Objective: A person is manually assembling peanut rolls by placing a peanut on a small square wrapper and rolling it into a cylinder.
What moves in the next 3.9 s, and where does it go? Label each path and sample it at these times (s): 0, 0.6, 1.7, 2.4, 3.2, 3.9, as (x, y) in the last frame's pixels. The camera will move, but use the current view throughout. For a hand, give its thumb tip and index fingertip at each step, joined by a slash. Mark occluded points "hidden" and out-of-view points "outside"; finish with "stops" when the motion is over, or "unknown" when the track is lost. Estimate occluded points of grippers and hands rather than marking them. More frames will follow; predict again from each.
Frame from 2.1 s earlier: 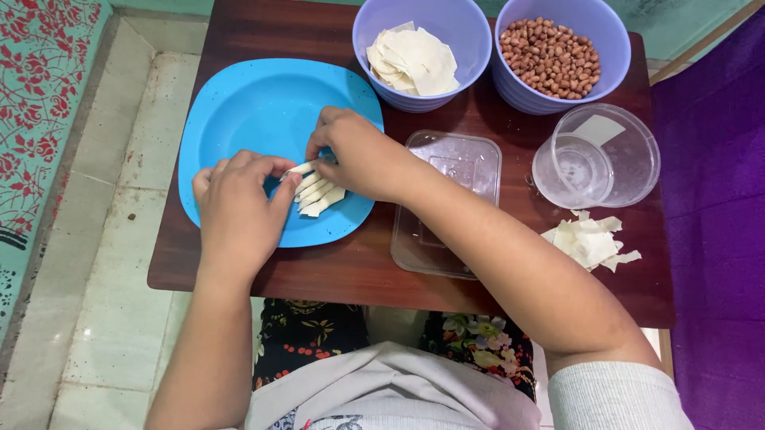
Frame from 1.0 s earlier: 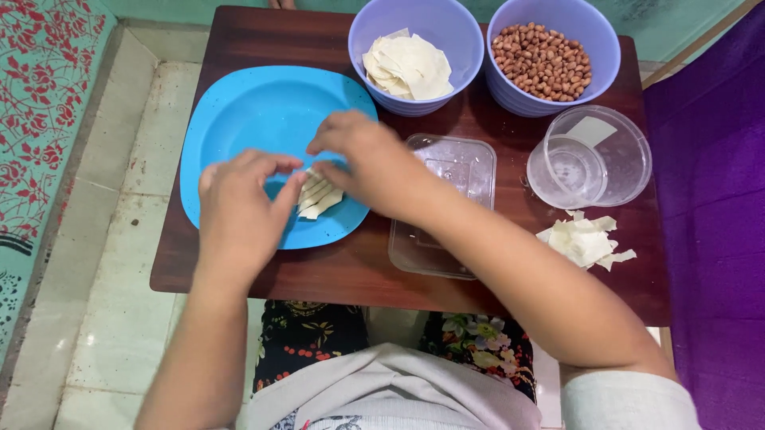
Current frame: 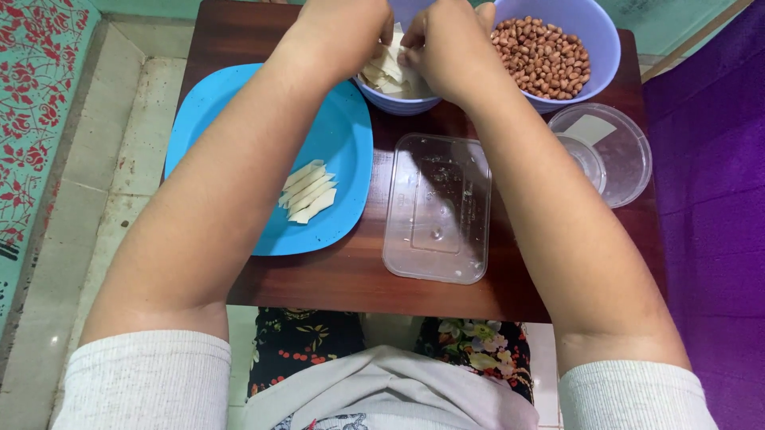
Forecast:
small square cream wrapper: hidden (401, 38) (451, 223) (445, 220) stops
left hand: (371, 49)/(379, 38) (387, 47)/(386, 23) (427, 228)/(440, 223) (431, 245)/(434, 226) (425, 248)/(430, 227) (425, 248)/(423, 226)
right hand: (407, 59)/(409, 48) (416, 21)/(417, 17) (474, 236)/(459, 229) (455, 248)/(452, 213) (430, 257)/(442, 187) (458, 255)/(462, 219)

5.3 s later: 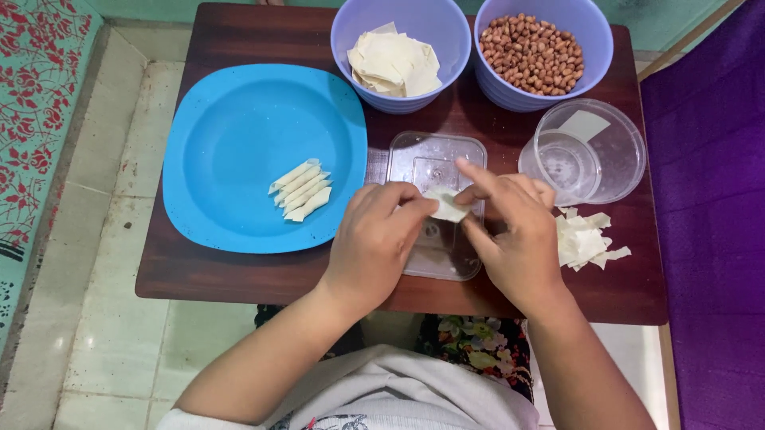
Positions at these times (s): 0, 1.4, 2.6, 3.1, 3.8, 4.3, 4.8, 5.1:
small square cream wrapper: (446, 208) (433, 221) (433, 215) (439, 217) (439, 233) stops
left hand: (423, 212)/(439, 208) (418, 249)/(418, 228) (424, 243)/(428, 228) (448, 242)/(450, 228) (528, 56)/(521, 59) (520, 56)/(517, 60) (516, 73)/(520, 55) (527, 85)/(532, 69)
right hand: (462, 218)/(452, 174) (414, 286)/(432, 198) (451, 237)/(444, 225) (467, 236)/(462, 228) (559, 89)/(552, 81) (553, 94)/(538, 78) (555, 71)/(546, 53) (561, 70)/(554, 37)

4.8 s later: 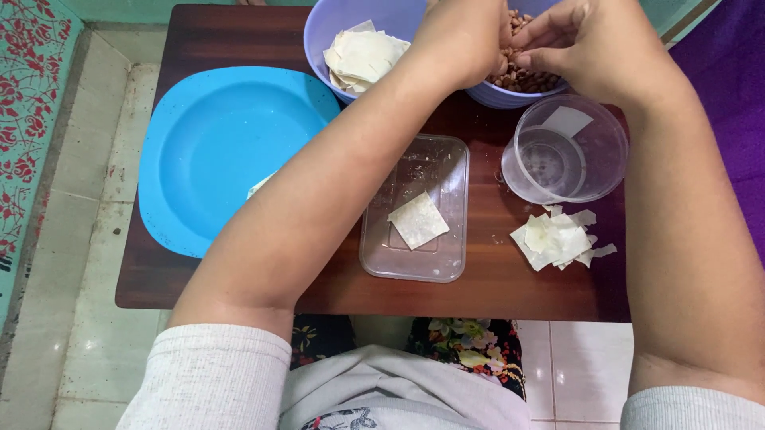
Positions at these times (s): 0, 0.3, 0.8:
reddish-brown peanut: (510, 54) (515, 56) (455, 150)
left hand: (494, 66)/(498, 49) (502, 76)/(505, 61) (442, 160)/(444, 149)
right hand: (529, 63)/(520, 45) (533, 61)/(525, 29) (467, 166)/(467, 132)

